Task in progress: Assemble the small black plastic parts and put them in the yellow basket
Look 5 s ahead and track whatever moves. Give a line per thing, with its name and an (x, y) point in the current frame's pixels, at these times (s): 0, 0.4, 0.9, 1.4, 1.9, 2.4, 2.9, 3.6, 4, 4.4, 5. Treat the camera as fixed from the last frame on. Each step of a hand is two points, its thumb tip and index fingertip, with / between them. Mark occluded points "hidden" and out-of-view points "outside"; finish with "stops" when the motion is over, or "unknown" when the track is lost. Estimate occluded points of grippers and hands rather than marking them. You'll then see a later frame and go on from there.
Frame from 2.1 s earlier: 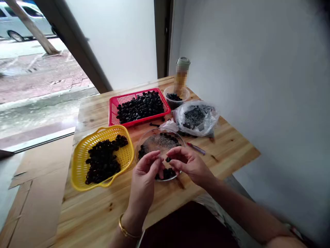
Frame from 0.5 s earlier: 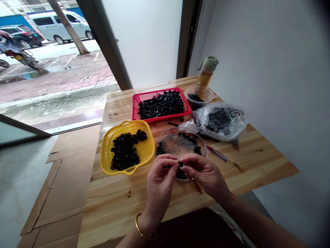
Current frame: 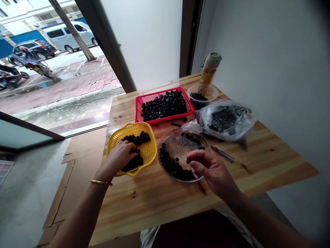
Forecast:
small black plastic disc: (188, 161) (186, 163) (189, 163) (190, 168) (184, 171) (181, 172) (182, 171) (178, 174) (178, 175) (185, 185) (186, 188)
black plastic cap: hidden (150, 154) (179, 163) (178, 168) (178, 170) (178, 172) (177, 172) (176, 174) (176, 175) (185, 185) (186, 188)
left hand: (135, 151)/(136, 150) (152, 156)/(152, 151) (181, 166)/(178, 156) (179, 170)/(178, 164) (179, 174)/(178, 166) (178, 175)/(176, 168) (179, 175)/(176, 167) (177, 178)/(177, 171) (176, 179)/(175, 171) (184, 186)/(187, 182) (184, 190)/(189, 185)
right hand: (188, 162)/(186, 159) (187, 166)/(184, 161) (191, 167)/(187, 161) (189, 169)/(187, 167) (185, 173)/(181, 171) (183, 173)/(181, 174) (185, 173)/(183, 174) (180, 177)/(178, 176) (179, 178)/(176, 178) (189, 194)/(185, 173) (188, 200)/(186, 189)

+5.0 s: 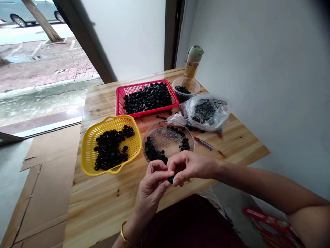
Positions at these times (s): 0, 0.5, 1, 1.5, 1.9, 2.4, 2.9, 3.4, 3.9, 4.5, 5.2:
small black plastic disc: (171, 179) (175, 178) (176, 180) (178, 184) (176, 187) (179, 184) (182, 164) (180, 155) hidden hidden hidden
black plastic cap: (171, 179) (175, 178) (176, 180) (178, 184) (176, 187) (179, 184) (182, 164) (180, 155) hidden hidden hidden
left hand: (170, 182)/(174, 176) (171, 181)/(176, 172) (173, 181)/(175, 171) (175, 186)/(183, 180) (177, 189)/(182, 184) (176, 185)/(178, 171) (159, 179)/(163, 170) (161, 177)/(166, 170) (157, 179)/(162, 173) (150, 193)/(156, 190) (162, 161)/(167, 159)
right hand: (173, 190)/(172, 180) (177, 188)/(173, 179) (178, 187)/(176, 182) (182, 190)/(175, 184) (178, 194)/(177, 186) (184, 191)/(175, 187) (185, 169)/(177, 167) (180, 159)/(178, 158) (169, 97)/(172, 100) (164, 132)/(164, 133) (186, 136)/(181, 133)

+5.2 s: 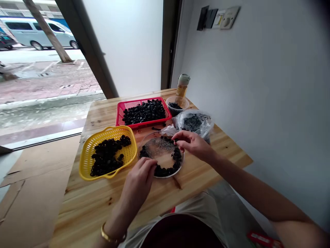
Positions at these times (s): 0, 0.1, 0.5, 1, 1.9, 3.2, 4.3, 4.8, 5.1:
small black plastic disc: (174, 141) (179, 142) (192, 149) (182, 158) (162, 165) (165, 162) (166, 164) (167, 167) (160, 170)
black plastic cap: hidden hidden hidden hidden hidden (153, 165) (161, 171) (154, 171) (153, 171)
left hand: (154, 165)/(159, 164) (156, 157)/(159, 157) (159, 152)/(159, 155) (169, 154)/(167, 157) (158, 168)/(159, 167) (152, 166)/(155, 162) (163, 175)/(165, 169) (153, 173)/(154, 168) (152, 173)/(154, 168)
right hand: (176, 143)/(171, 140) (182, 144)/(178, 141) (193, 152)/(189, 147) (182, 161)/(182, 158) (165, 168)/(160, 166) (167, 163)/(163, 162) (168, 164)/(164, 162) (166, 170)/(164, 165) (163, 173)/(158, 168)

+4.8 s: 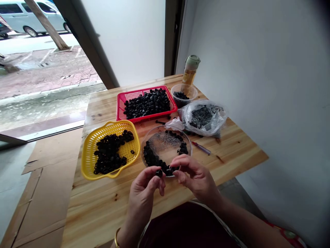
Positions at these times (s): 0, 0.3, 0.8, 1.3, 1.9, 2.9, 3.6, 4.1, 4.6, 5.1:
small black plastic disc: (174, 169) (166, 174) (163, 177) (160, 178) (161, 182) (168, 196) (168, 192) hidden hidden hidden
black plastic cap: (159, 174) (158, 173) (159, 176) (158, 178) (160, 182) (168, 196) (168, 192) hidden hidden hidden
black plastic cap: (133, 152) (133, 152) (133, 152) (133, 152) (133, 152) (133, 152) (133, 152) (133, 152) (133, 152) (134, 145)
left hand: (158, 176)/(159, 169) (157, 177)/(159, 169) (159, 179)/(159, 173) (159, 180)/(158, 174) (160, 186)/(161, 181) (168, 202)/(168, 194) (168, 197)/(171, 192) (142, 177)/(147, 168) (130, 153)/(131, 152) (137, 147)/(135, 144)
right hand: (172, 172)/(170, 167) (169, 177)/(164, 173) (166, 178)/(160, 175) (164, 181)/(156, 176) (164, 185)/(158, 181) (171, 210)/(166, 181) (170, 201)/(168, 192) (164, 114)/(166, 114) (163, 145)/(162, 147) (156, 153)/(155, 150)

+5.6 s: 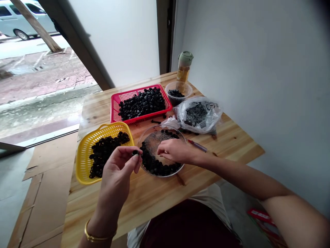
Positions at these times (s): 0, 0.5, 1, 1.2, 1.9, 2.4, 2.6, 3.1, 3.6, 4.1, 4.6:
black plastic cap: (136, 153) (122, 156) (124, 153) (125, 151) (127, 148) (127, 148) (127, 148) (127, 148) (127, 148) (126, 147) (141, 159)
small black plastic disc: hidden hidden hidden hidden (181, 140) (181, 150) (177, 154) (170, 161) (168, 164) (172, 161) (170, 161)
left hand: (139, 153)/(136, 151) (122, 154)/(121, 150) (150, 151)/(153, 152) (152, 150)/(152, 151) (164, 144)/(165, 146) (169, 145)/(172, 143) (172, 152)/(172, 151) (168, 162)/(167, 163) (153, 169)/(152, 152) (124, 149)/(131, 150) (140, 163)/(142, 158)
right hand: (160, 154)/(159, 156) (155, 152)/(153, 154) (162, 148)/(157, 147) (158, 152)/(155, 153) (182, 142)/(179, 141) (182, 152)/(180, 147) (178, 157)/(176, 152) (170, 165)/(169, 161) (167, 166)/(167, 163) (174, 161)/(171, 159) (170, 163)/(168, 158)

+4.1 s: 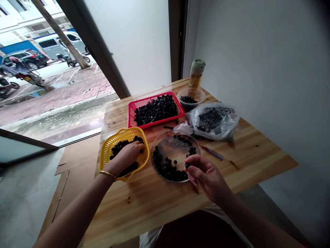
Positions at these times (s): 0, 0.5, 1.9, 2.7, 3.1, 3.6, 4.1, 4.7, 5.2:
black plastic cap: (141, 150) (157, 162) (170, 176) (169, 176) (172, 177) (172, 179) (173, 183) (172, 187) (171, 187)
small black plastic disc: (187, 166) (184, 166) (174, 176) (176, 177) (177, 177) (177, 179) (178, 183) (177, 187) (175, 189)
left hand: (140, 152)/(145, 153) (156, 165)/(157, 160) (170, 180)/(167, 171) (169, 180)/(167, 173) (172, 181)/(170, 174) (172, 183)/(171, 177) (173, 187)/(171, 179) (174, 191)/(170, 183) (171, 192)/(169, 183)
right hand: (188, 166)/(185, 164) (185, 167)/(182, 163) (175, 178)/(172, 178) (177, 179)/(173, 176) (178, 180)/(175, 177) (177, 182)/(175, 177) (178, 186)/(174, 182) (179, 190)/(174, 188) (177, 192)/(171, 188)

